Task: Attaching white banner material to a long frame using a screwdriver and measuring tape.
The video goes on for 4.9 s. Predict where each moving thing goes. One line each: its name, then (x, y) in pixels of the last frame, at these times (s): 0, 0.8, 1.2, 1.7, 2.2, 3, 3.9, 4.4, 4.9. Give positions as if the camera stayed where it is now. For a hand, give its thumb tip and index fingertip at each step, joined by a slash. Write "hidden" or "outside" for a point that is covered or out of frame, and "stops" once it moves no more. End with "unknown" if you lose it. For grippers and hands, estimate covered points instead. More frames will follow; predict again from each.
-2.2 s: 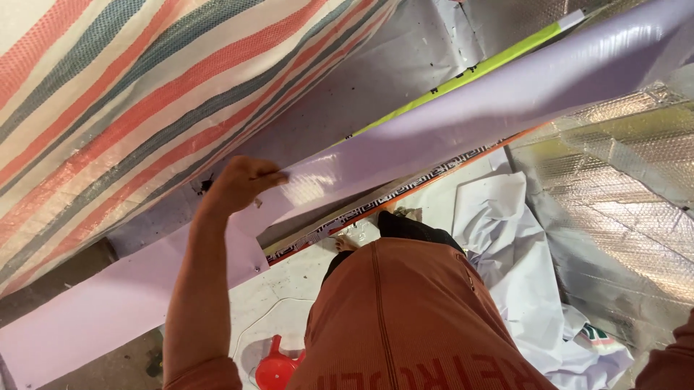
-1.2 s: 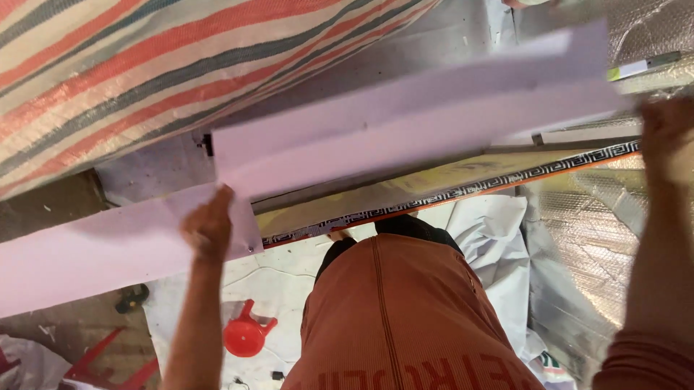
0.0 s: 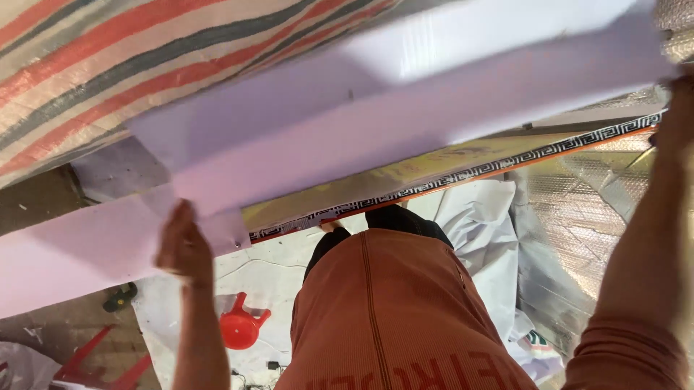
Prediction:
white banner strip: (412, 100) (410, 182) (408, 178) (417, 179) (427, 147) (428, 148) (424, 158) (410, 160) (402, 166)
blue-handled screwdriver: (654, 141) (573, 218) (547, 222) (541, 220) (568, 195) (554, 203) (550, 206) (552, 206) (578, 211)
left hand: (182, 214)/(191, 208) (248, 253)/(252, 251) (270, 255)/(261, 252) (366, 162)/(359, 155) (355, 131)/(350, 132) (350, 131)/(347, 125) (319, 222)/(325, 219) (317, 231)/(324, 222) (328, 228)/(330, 221)
right hand: (665, 88)/(663, 75) (596, 174)/(598, 164) (572, 175)/(580, 167) (559, 176)/(571, 169) (570, 160)/(578, 155) (566, 152)/(584, 142) (569, 156)/(583, 140) (569, 154)/(586, 141) (584, 149)/(628, 136)

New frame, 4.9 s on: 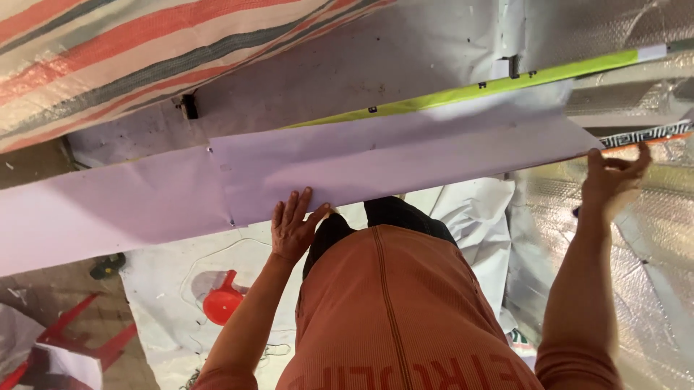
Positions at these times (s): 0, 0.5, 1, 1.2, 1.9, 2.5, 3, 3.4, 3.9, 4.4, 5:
white banner strip: (403, 154) (403, 157) (405, 155) (397, 146) (400, 147) (398, 152) (387, 173) (368, 212) (337, 205) (330, 190) (332, 185)
blue-handled screwdriver: (576, 213) (513, 148) (510, 146) (498, 127) hidden hidden hidden hidden hidden hidden (535, 56)
left hand: (322, 211)/(326, 204) (311, 211)/(330, 204) (308, 212)/(328, 204) (309, 211)/(329, 203) (312, 212)/(329, 204) (314, 212)/(330, 204) (308, 199)/(317, 197) (193, 212)/(202, 209) (245, 173)/(243, 167) (382, 172)/(383, 159) (371, 164)/(375, 154)
right hand: (590, 152)/(636, 141) (440, 129)/(446, 130) (437, 113)/(442, 118) (429, 99)/(436, 99) (425, 99)/(430, 91) (470, 169)/(470, 155) (459, 162)/(463, 161) (556, 160)/(555, 154) (445, 157)/(453, 156) (483, 128)/(499, 117) (520, 56)/(558, 13)

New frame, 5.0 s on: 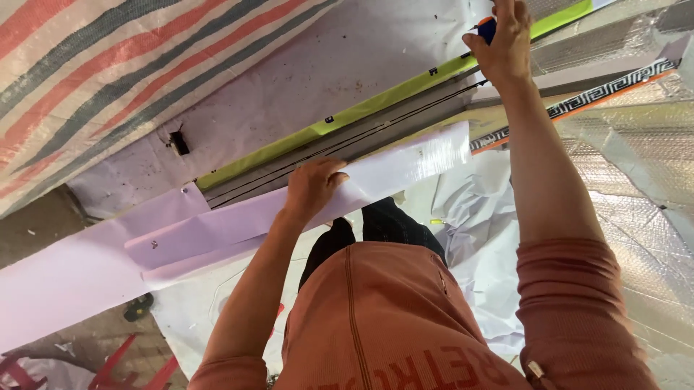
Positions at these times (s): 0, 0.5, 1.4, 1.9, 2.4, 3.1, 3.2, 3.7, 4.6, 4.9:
white banner strip: (309, 204) (310, 198) (304, 207) (306, 205) (304, 209) (303, 212) (302, 213) (308, 208) (325, 206) (327, 203)
blue-handled screwdriver: (484, 35) (503, 74) stops
left hand: (342, 175)/(345, 165) (339, 170)/(340, 161) (416, 148)/(415, 134) (415, 146)/(415, 141) (427, 151)/(433, 148) (399, 154)/(402, 151) (404, 154)/(405, 150) (373, 163)/(374, 164) (335, 180)/(335, 180) (325, 186)/(326, 184)
right hand: (468, 38)/outside (461, 131)/(471, 103) (452, 133)/(451, 123) (440, 139)/(444, 130) (438, 141)/(442, 142) (421, 142)/(427, 142) (421, 141)/(426, 143) (433, 139)/(438, 139) (371, 161)/(384, 150) (346, 172)/(357, 163)

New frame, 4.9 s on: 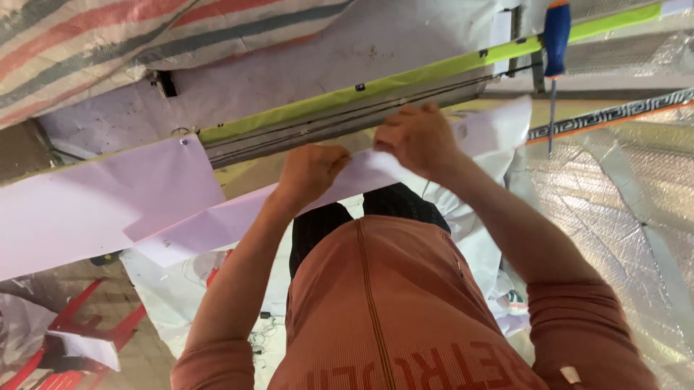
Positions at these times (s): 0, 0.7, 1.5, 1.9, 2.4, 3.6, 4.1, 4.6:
white banner strip: (345, 179) (327, 181) (320, 189) (314, 197) (309, 212) (288, 219) (316, 190) (281, 222)
left hand: (345, 159)/(345, 157) (285, 180)/(288, 178) (235, 200)/(238, 201) (210, 232)/(211, 215) (218, 246)/(203, 232) (209, 230)/(210, 231) (218, 236)/(216, 228) (181, 252)/(164, 225)
right hand: (371, 148)/(384, 140) (335, 155)/(350, 150) (309, 170)/(323, 170) (309, 192)/(325, 191) (335, 199)/(324, 217) (276, 213)/(293, 213) (243, 222)/(262, 223) (262, 217)/(272, 221)

